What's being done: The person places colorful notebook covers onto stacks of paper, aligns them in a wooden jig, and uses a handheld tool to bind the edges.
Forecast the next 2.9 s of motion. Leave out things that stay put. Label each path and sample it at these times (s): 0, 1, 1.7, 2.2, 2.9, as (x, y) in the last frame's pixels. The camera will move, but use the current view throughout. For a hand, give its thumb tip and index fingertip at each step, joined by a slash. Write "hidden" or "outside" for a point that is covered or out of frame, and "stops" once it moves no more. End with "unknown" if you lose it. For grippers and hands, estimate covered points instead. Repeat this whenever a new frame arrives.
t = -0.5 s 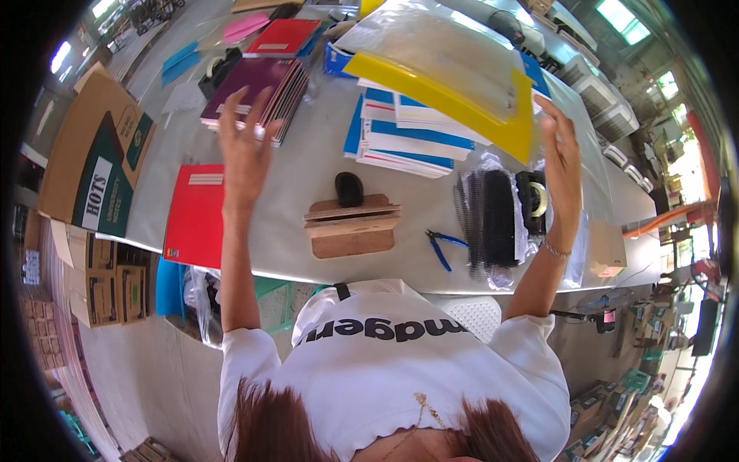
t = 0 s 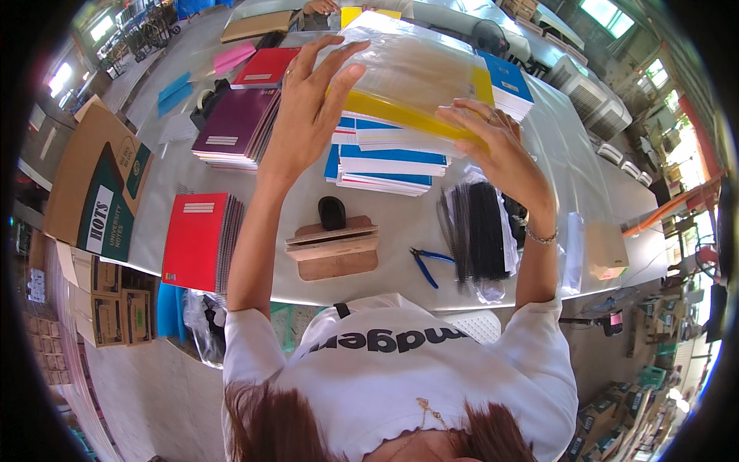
clear plastic sheet: (413, 69) (392, 54) (412, 49) (545, 116) (514, 175)
yellow notebook cover: (416, 85) (401, 60) (412, 78) (432, 74) (429, 70)
left hand: (357, 76)/(361, 49) (343, 83)/(340, 69) (434, 124)/(434, 99) (444, 119)/(440, 101) (434, 113)/(431, 97)
right hand: (458, 145)/(447, 111) (436, 96)/(436, 82) (460, 55)/(459, 50) (563, 77)/(564, 72) (523, 159)/(529, 152)

